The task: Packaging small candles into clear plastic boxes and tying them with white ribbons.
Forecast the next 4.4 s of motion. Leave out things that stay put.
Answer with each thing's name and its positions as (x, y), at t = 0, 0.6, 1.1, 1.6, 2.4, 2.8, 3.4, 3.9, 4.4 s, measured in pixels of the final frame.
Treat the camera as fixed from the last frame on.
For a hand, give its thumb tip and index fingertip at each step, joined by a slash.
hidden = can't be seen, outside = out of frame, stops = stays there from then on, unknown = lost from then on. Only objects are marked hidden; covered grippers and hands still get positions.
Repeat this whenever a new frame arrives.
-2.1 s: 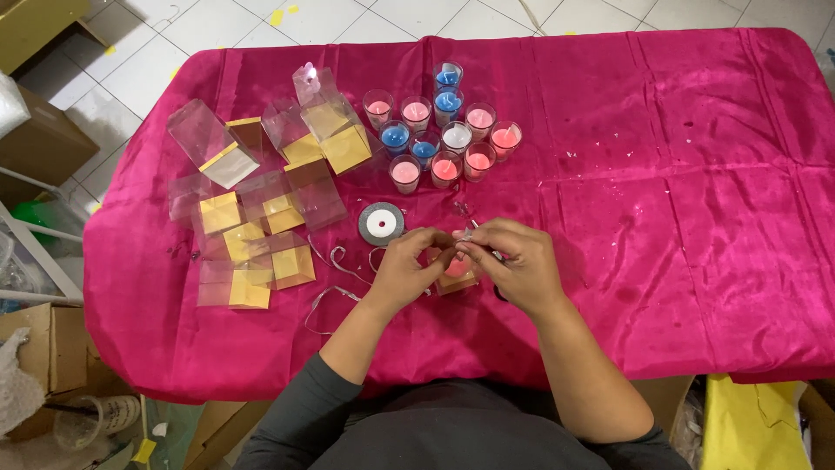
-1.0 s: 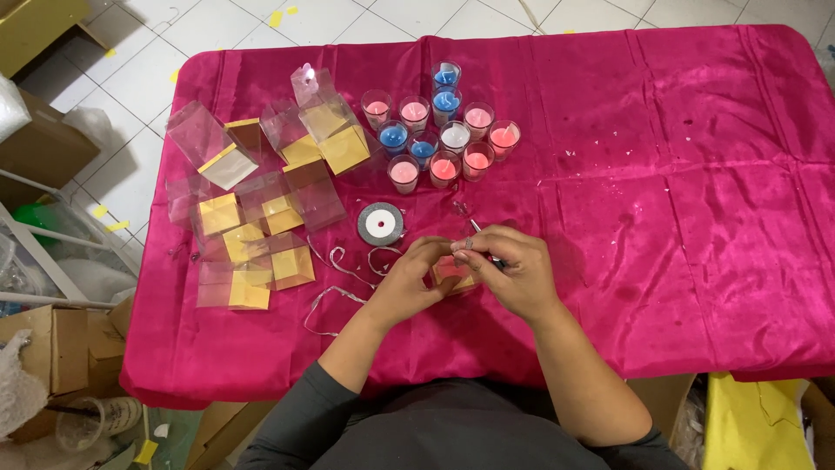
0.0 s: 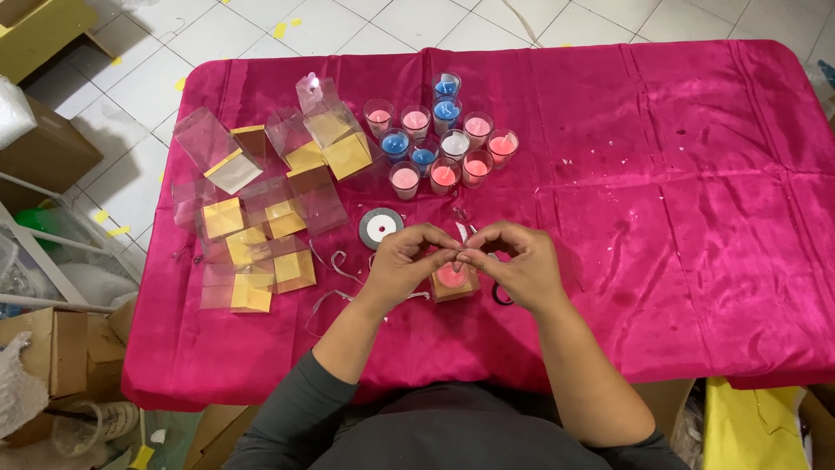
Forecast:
short piece of white ribbon: (462, 243) (461, 250) (462, 245) (464, 248) (452, 253) (451, 254) (457, 247) (459, 256) (459, 266)
left hand: (457, 257)/(457, 246) (458, 252)/(460, 243) (458, 242)/(460, 235) (460, 247)/(462, 237) (449, 256)/(448, 249) (448, 253)/(447, 248) (445, 238)/(447, 232) (446, 222)/(447, 218) (447, 223)/(448, 218)
right hand: (459, 254)/(469, 245) (468, 240)/(464, 234) (461, 253)/(458, 240) (455, 258)/(459, 258) (460, 248)/(451, 249) (460, 249)/(450, 247) (474, 250)/(467, 240) (472, 286)/(467, 283) (472, 309)/(468, 310)

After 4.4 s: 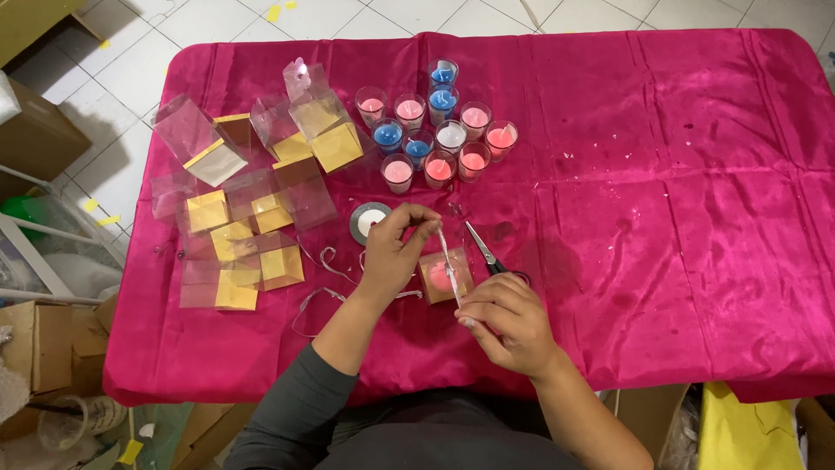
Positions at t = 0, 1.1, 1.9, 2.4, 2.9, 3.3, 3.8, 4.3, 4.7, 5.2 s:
short piece of white ribbon: (450, 269) (431, 263) (443, 265) (447, 266) (441, 271) (455, 267) (457, 262) (462, 266) (461, 264) (452, 277)
left hand: (438, 222)/(439, 217) (425, 263)/(403, 204) (433, 259)/(427, 258) (432, 260)/(426, 260) (423, 280)/(435, 265) (452, 277)/(450, 262) (449, 271)/(445, 263) (448, 274)/(444, 268) (446, 271)/(446, 264) (438, 284)/(435, 275)
right hand: (463, 315)/(458, 316) (485, 270)/(474, 281) (501, 230)/(493, 247) (509, 230)/(504, 246) (464, 268)/(463, 253) (472, 281)/(470, 271) (475, 268)/(478, 265) (484, 266)/(483, 266) (473, 266)/(472, 267) (475, 287)/(474, 279)

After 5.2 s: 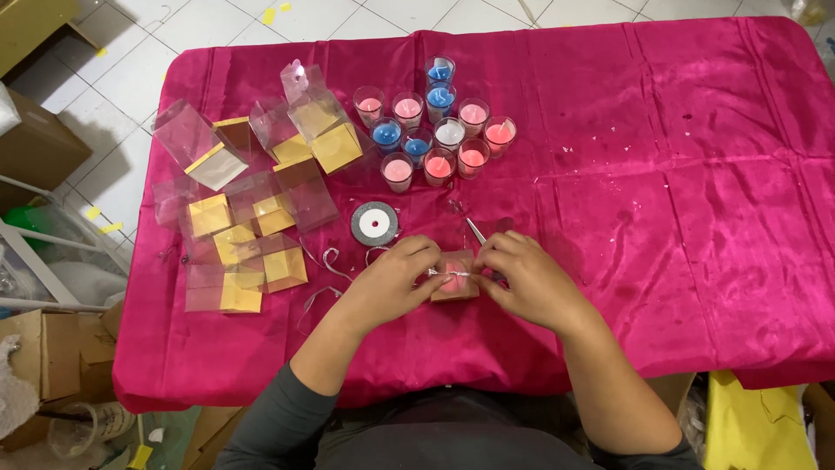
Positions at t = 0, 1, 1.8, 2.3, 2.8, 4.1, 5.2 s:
left hand: (442, 281)/(439, 273) (454, 275)/(446, 281) (457, 282)/(454, 275) (451, 278)/(454, 275) (453, 284)/(453, 279) (456, 283)/(457, 278) (458, 279)/(459, 275)
right hand: (479, 284)/(477, 276) (454, 274)/(461, 276) (454, 275)/(457, 270) (455, 271)/(457, 269) (454, 274)/(463, 267) (459, 270)/(460, 272) (462, 278)/(459, 284)

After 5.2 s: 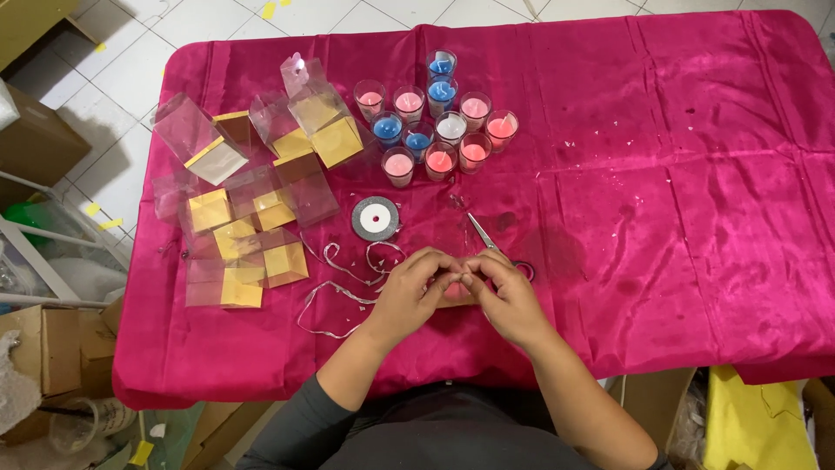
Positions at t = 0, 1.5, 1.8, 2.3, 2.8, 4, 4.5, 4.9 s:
left hand: (458, 274)/(459, 270) (455, 276)/(458, 269) (453, 273)/(456, 269) (448, 276)/(449, 275) (452, 274)/(453, 273) (402, 257)/(419, 263) (441, 278)/(439, 274) (436, 275)/(442, 272)
right hand: (462, 273)/(459, 279) (463, 279)/(463, 280) (463, 276)/(464, 277) (466, 275)/(467, 278) (459, 285)/(462, 276) (510, 285)/(483, 267) (465, 276)/(462, 277) (466, 273)/(468, 280)

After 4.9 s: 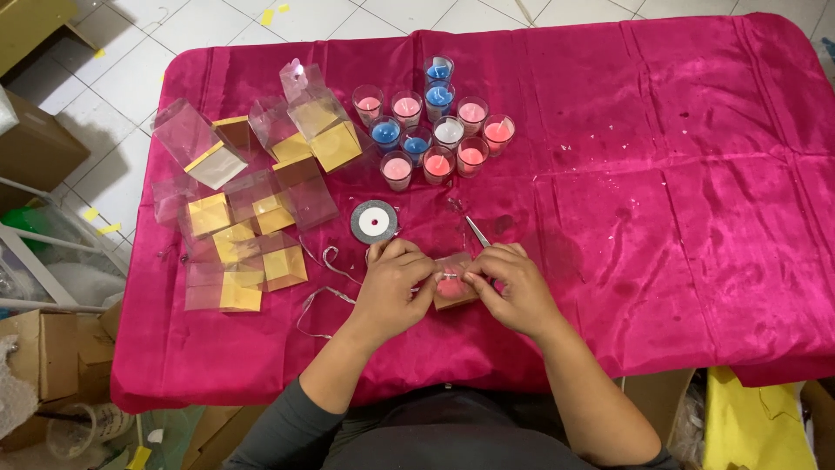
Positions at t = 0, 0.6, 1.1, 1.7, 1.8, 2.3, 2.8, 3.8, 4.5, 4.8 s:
short piece of white ribbon: (450, 275) (455, 279) (458, 287) (452, 256) (453, 257) (453, 254) (453, 255) (452, 255) (452, 262) (453, 263)
left hand: (436, 280)/(442, 276) (436, 290)/(443, 287) (454, 299)/(452, 291) (452, 259)/(445, 256) (450, 258)/(444, 257) (450, 259)/(449, 254) (453, 261)/(451, 256) (449, 267)/(449, 262) (451, 272)/(455, 250) (450, 273)/(451, 258)
right hand: (466, 277)/(467, 284) (477, 284)/(473, 278) (459, 291)/(473, 296) (456, 264)/(466, 266) (459, 263)/(466, 265) (458, 263)/(462, 258) (455, 260)/(461, 259) (452, 261)/(459, 257) (457, 261)/(464, 250) (458, 264)/(458, 262)

